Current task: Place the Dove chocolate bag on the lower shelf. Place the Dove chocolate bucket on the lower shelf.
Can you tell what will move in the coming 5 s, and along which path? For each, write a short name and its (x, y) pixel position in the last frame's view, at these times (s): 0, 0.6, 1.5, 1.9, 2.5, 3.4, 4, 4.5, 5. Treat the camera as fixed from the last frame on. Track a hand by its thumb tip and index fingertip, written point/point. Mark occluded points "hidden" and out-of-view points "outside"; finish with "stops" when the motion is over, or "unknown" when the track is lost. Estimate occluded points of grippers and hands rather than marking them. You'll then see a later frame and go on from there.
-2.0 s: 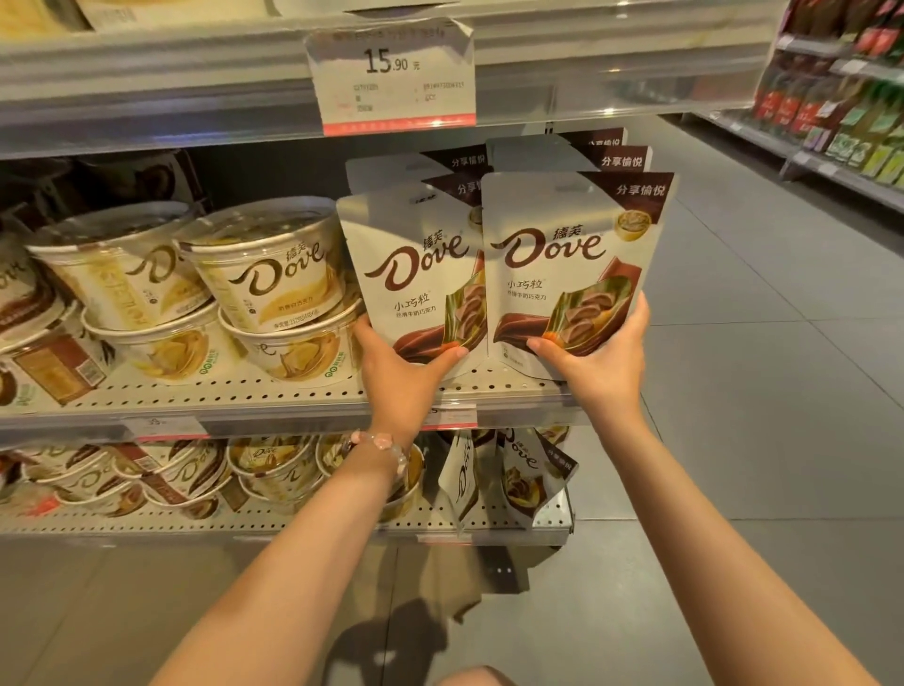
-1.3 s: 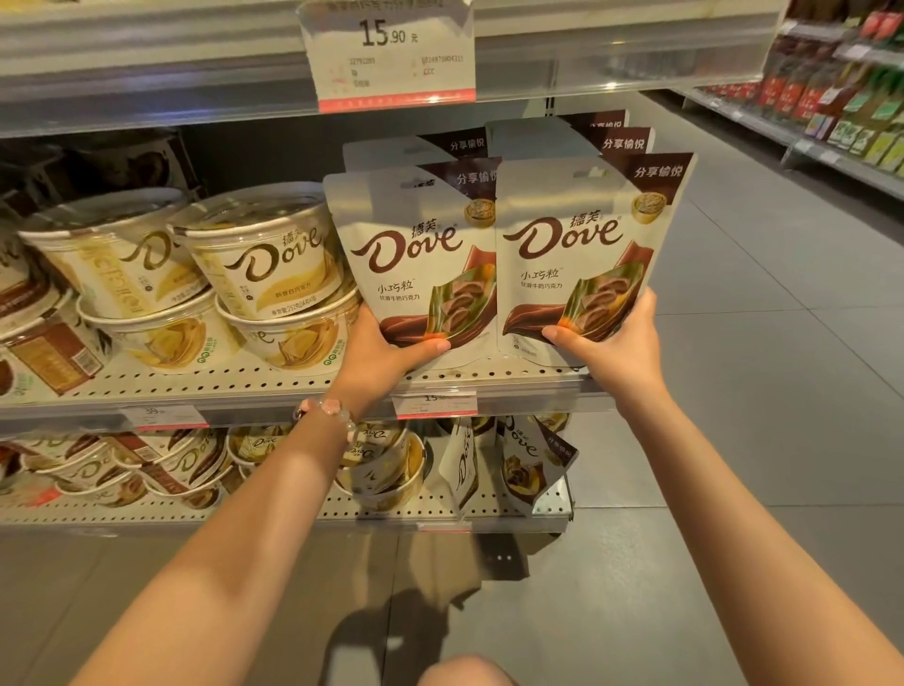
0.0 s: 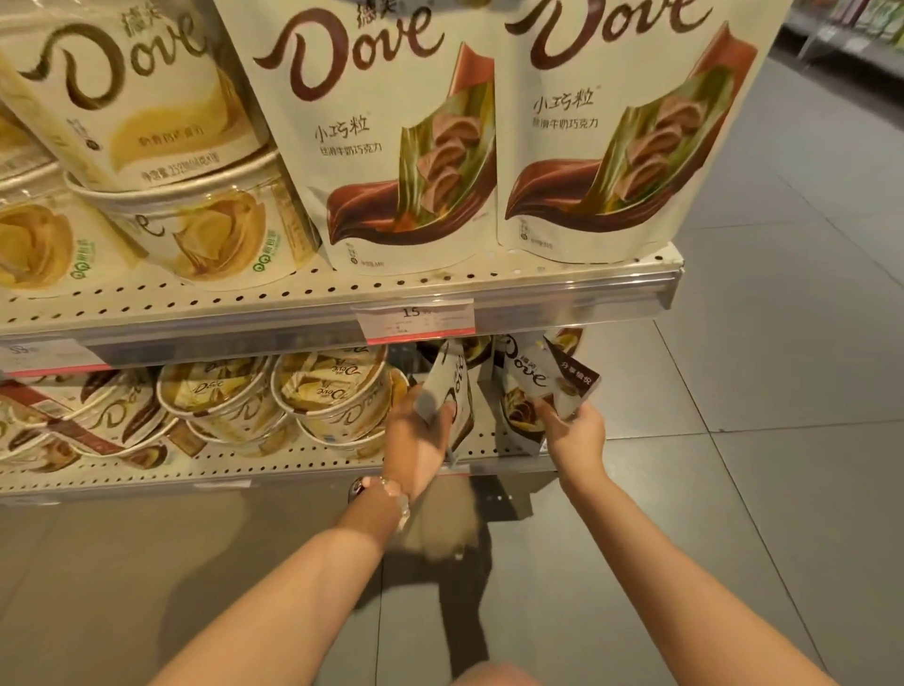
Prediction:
white Dove chocolate bag: (540, 382) (538, 391) (549, 389) (552, 387) (554, 387) (565, 391) stops
yellow Dove chocolate tub: (134, 92) (134, 92) (134, 92) (134, 92) (134, 92) (134, 92) (134, 92) (166, 94) (187, 94)
left hand: (435, 400)/(438, 398) (452, 406)/(436, 391) (443, 422)/(435, 402) (435, 428)/(434, 414) (427, 426)/(430, 425) (265, 339)/(259, 334) (60, 221)/outside outside outside
right hand: (534, 398)/(542, 390) (554, 396)/(557, 384) (555, 425)/(563, 408) (572, 419)/(574, 403) (578, 418)/(584, 402) (401, 346)/(404, 306) (108, 251)/(259, 161) (36, 137)/(216, 81) (72, 161)/(228, 84)

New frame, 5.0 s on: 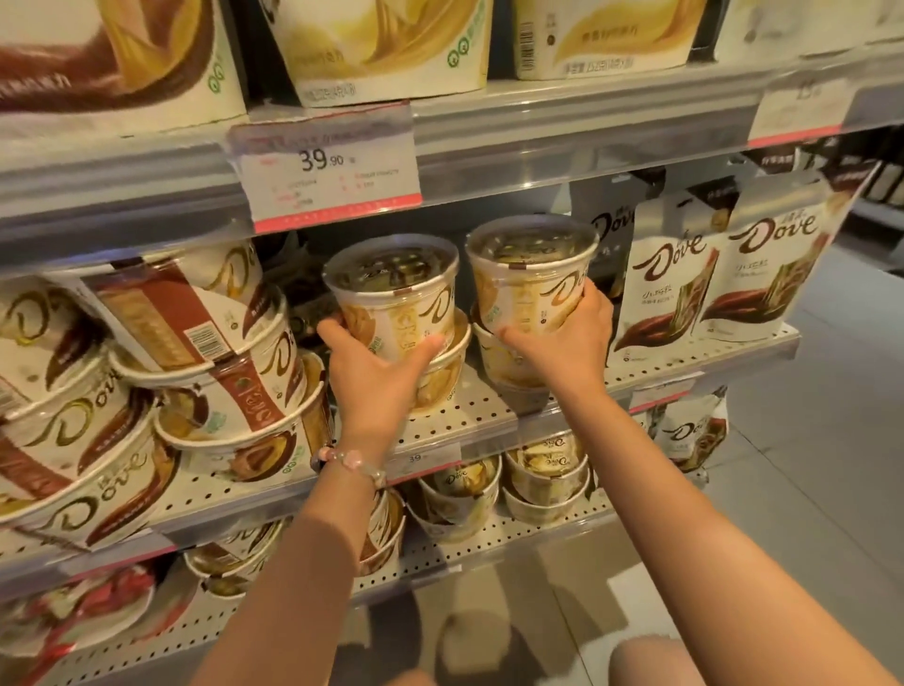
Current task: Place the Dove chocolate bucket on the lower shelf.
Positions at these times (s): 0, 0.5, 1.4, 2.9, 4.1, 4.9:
left hand: (442, 340)/(360, 313) (433, 347)/(368, 311) (436, 341)/(352, 313) (448, 337)/(322, 307) (449, 336)/(321, 316) (479, 404)/(405, 381)
right hand: (497, 324)/(580, 271) (516, 316)/(598, 248) (515, 328)/(579, 270) (508, 324)/(600, 261) (512, 322)/(595, 259) (565, 367)/(600, 310)

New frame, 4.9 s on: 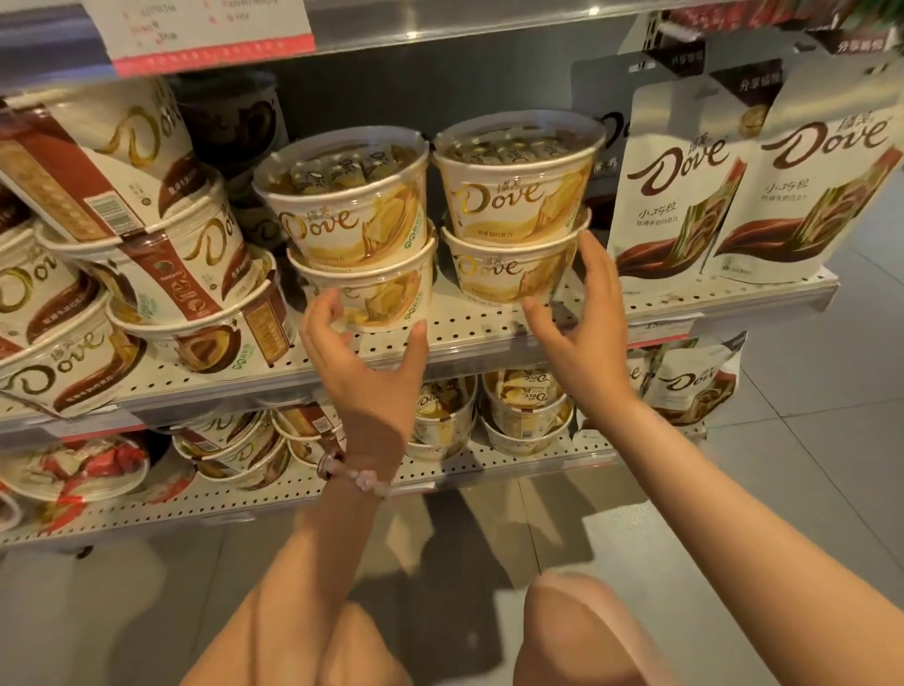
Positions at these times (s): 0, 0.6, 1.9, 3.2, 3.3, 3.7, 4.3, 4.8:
yellow Dove chocolate tub: (441, 410) (441, 410) (434, 405) stops
left hand: (422, 320)/(342, 286) (474, 440)/(385, 396) (456, 428)/(385, 392) (444, 425)/(384, 394) (448, 421)/(382, 392) (447, 428)/(397, 396) (465, 426)/(390, 393) (456, 432)/(400, 396)
right hand: (527, 292)/(579, 231) (515, 443)/(572, 378) (505, 430)/(567, 382) (500, 425)/(565, 382) (497, 425)/(565, 380) (497, 419)/(574, 393) (504, 425)/(577, 394) (510, 428)/(573, 393)

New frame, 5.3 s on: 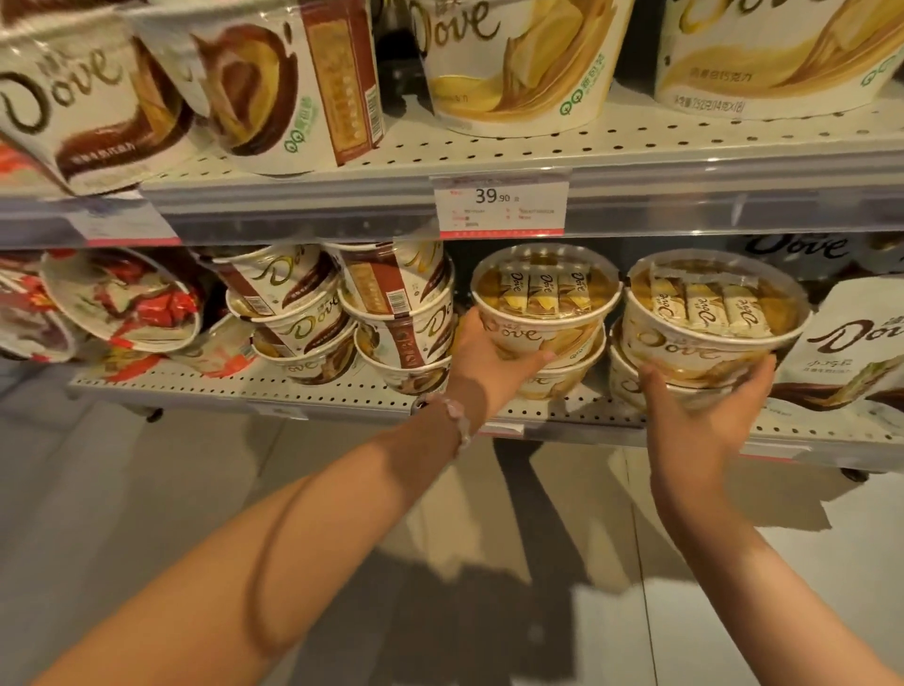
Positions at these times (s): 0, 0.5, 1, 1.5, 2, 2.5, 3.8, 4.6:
yellow Dove chocolate tub: (710, 318) (663, 317) stops
stack of brown Dove chocolate tubs: (294, 314) (294, 314) (281, 309) (281, 314) (293, 310) (280, 311) stops
stack of brown Dove chocolate tubs: (403, 314) (403, 314) (385, 320) (394, 319) (393, 315) (398, 315) (402, 314) (391, 314)
left hand: (551, 356)/(505, 305) (316, 340)/(255, 308) (311, 323)/(241, 298) (286, 335)/(256, 297) (318, 332)/(232, 291) (294, 343)/(259, 300) (297, 341)/(252, 295) (322, 361)/(272, 327)
right hand: (646, 365)/(763, 339) (393, 363)/(438, 304) (361, 351)/(428, 297) (358, 347)/(435, 305) (370, 356)/(441, 294) (375, 357)/(431, 291) (365, 344)/(462, 291) (360, 357)/(438, 287)

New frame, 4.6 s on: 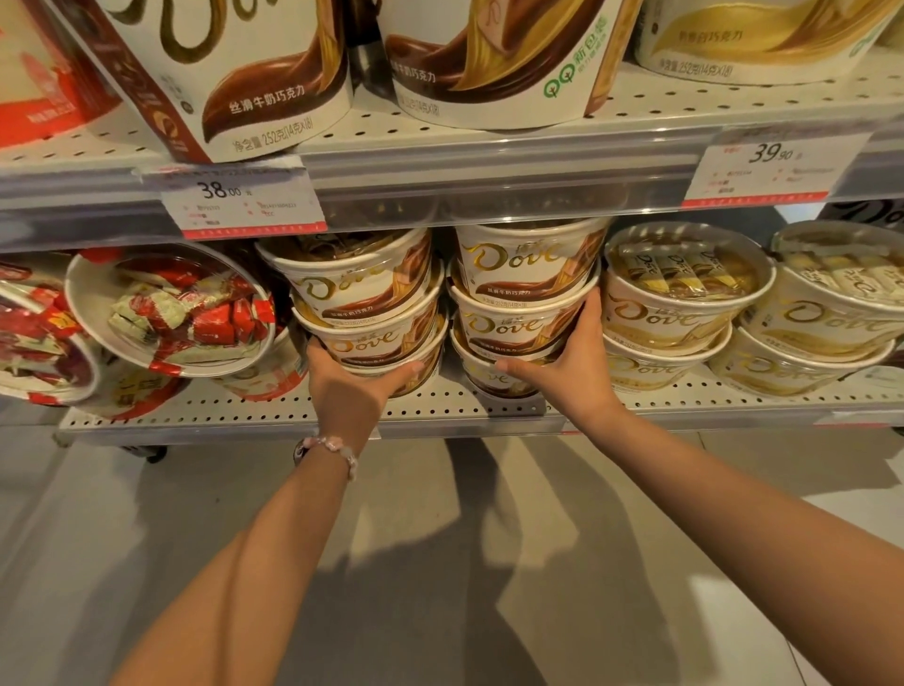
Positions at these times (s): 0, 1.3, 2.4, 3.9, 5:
stack of brown Dove chocolate tubs: (360, 311) (356, 311) (366, 323) (287, 275) (287, 275)
stack of brown Dove chocolate tubs: (523, 307) (517, 306) (524, 311) (485, 258) (485, 258)
stack of brown Dove chocolate tubs: (219, 71) (219, 71) (219, 71) outside outside
stack of brown Dove chocolate tubs: (501, 57) (501, 57) (501, 57) outside outside
left hand: (422, 369)/(347, 334) (408, 344)/(322, 304) (422, 347)/(333, 310) (310, 21)/outside (276, 74)/outside
right hand: (490, 360)/(567, 273) (479, 355)/(579, 283) (489, 347)/(566, 287) outside (453, 13)/outside

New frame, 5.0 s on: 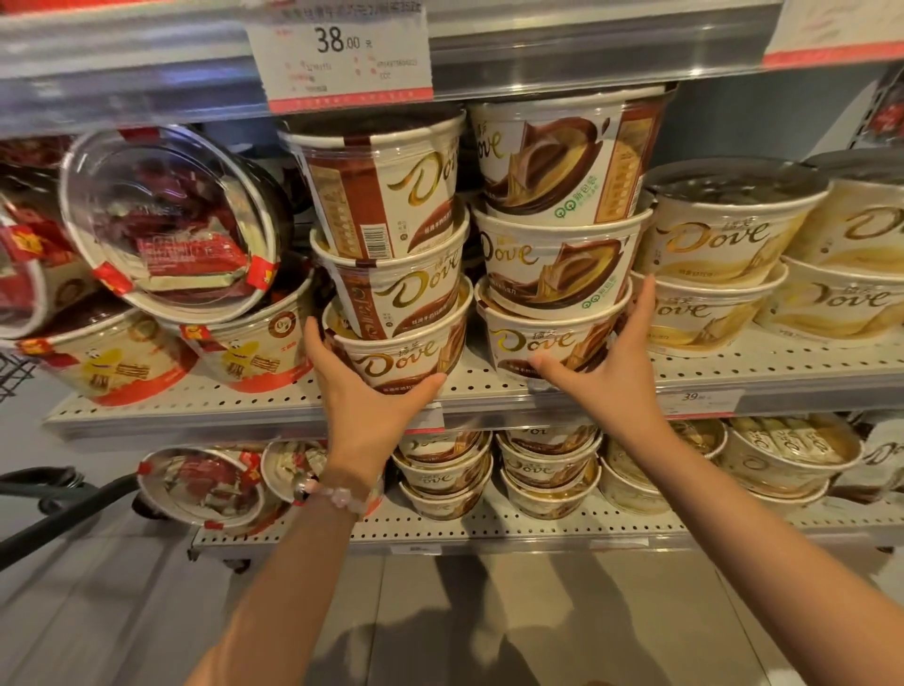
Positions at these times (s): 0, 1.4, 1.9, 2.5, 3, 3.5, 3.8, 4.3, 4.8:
left hand: (440, 375)/(317, 308) (430, 352)/(304, 293) (455, 293)/(304, 246) (420, 299)/(302, 226) (446, 304)/(308, 267) (429, 299)/(319, 263) (437, 295)/(303, 260) (436, 294)/(315, 263) (435, 297)/(316, 262)
right hand: (526, 354)/(645, 267) (539, 324)/(664, 258) (511, 284)/(653, 221) (532, 286)/(632, 218) (506, 286)/(660, 214) (518, 290)/(638, 214) (515, 290)/(642, 213) (521, 295)/(632, 235) (500, 277)/(661, 215)

